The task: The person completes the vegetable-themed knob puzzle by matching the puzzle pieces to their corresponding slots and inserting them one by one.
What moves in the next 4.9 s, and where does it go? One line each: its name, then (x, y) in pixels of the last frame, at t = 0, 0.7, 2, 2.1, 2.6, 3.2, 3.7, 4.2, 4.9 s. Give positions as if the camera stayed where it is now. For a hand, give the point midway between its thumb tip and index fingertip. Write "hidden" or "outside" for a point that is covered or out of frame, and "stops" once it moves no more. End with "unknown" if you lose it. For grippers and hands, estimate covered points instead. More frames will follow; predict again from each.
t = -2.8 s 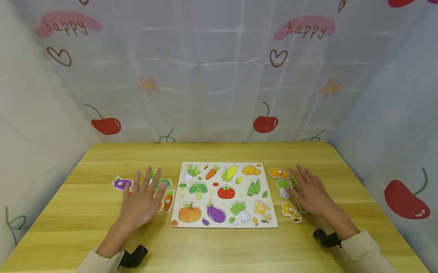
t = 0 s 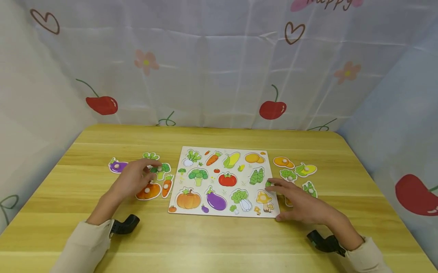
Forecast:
broccoli puzzle piece: (162, 170) (163, 170) (176, 169) (178, 169) (189, 174) (199, 176) stops
left hand: (160, 171) (163, 170) (175, 170) (177, 170) (190, 174) (200, 176) stops

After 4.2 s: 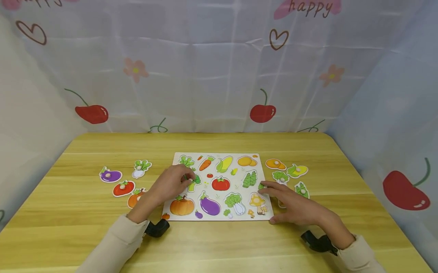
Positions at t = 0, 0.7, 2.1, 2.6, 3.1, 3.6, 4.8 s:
white radish puzzle piece: (141, 169) (141, 169) (141, 169) (142, 169) (142, 168) (144, 167) (177, 162)
left hand: (195, 181) (195, 182) (144, 164) (141, 167) (143, 168) (146, 167) (178, 162)

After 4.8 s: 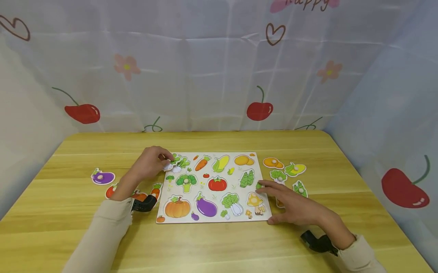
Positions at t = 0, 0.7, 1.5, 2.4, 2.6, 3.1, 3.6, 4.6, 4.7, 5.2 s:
carrot puzzle piece: (155, 193) (155, 193) (155, 193) (155, 193) (155, 193) (154, 196) (156, 195) (164, 179) (167, 177) (184, 167)
left hand: (173, 162) (182, 165) (180, 162) (160, 187) (156, 193) (157, 198) (160, 198) (167, 181) (170, 178) (186, 169)

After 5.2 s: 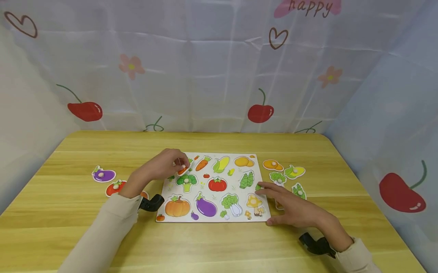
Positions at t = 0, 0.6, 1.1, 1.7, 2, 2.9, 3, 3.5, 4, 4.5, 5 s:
carrot puzzle piece: (185, 167) (199, 162) stops
left hand: (186, 169) (202, 163) (205, 164) (204, 165) (205, 164) (184, 155) (179, 155) (155, 154) (128, 165) (106, 174) (103, 176)

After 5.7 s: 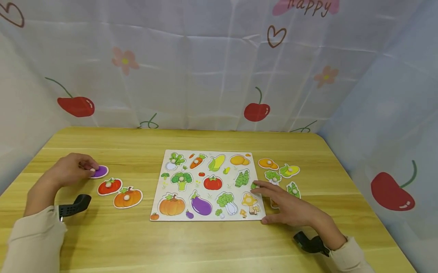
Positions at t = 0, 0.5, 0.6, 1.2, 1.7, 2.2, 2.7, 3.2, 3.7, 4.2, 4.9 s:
purple eggplant puzzle piece: (97, 171) (106, 165) (110, 165) (143, 168) (170, 178) (193, 198) (201, 206) stops
left hand: (96, 173) (105, 168) (109, 167) (144, 170) (170, 180) (192, 197) (201, 205) (203, 206) (203, 206) (203, 206) (197, 198)

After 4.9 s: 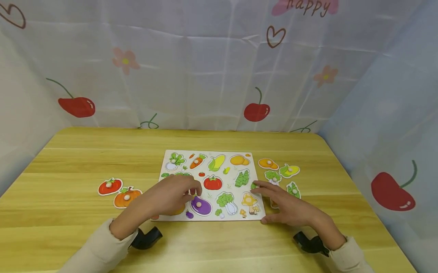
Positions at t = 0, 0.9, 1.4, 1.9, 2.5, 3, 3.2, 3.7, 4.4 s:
orange pumpkin puzzle piece: (127, 198) (127, 198) (127, 198) (128, 197) (129, 198) (129, 198) (130, 197) (139, 195) (153, 196)
left hand: (196, 198) (149, 193) (128, 193) (127, 195) (131, 199) (132, 199) (132, 198) (141, 197) (156, 197)

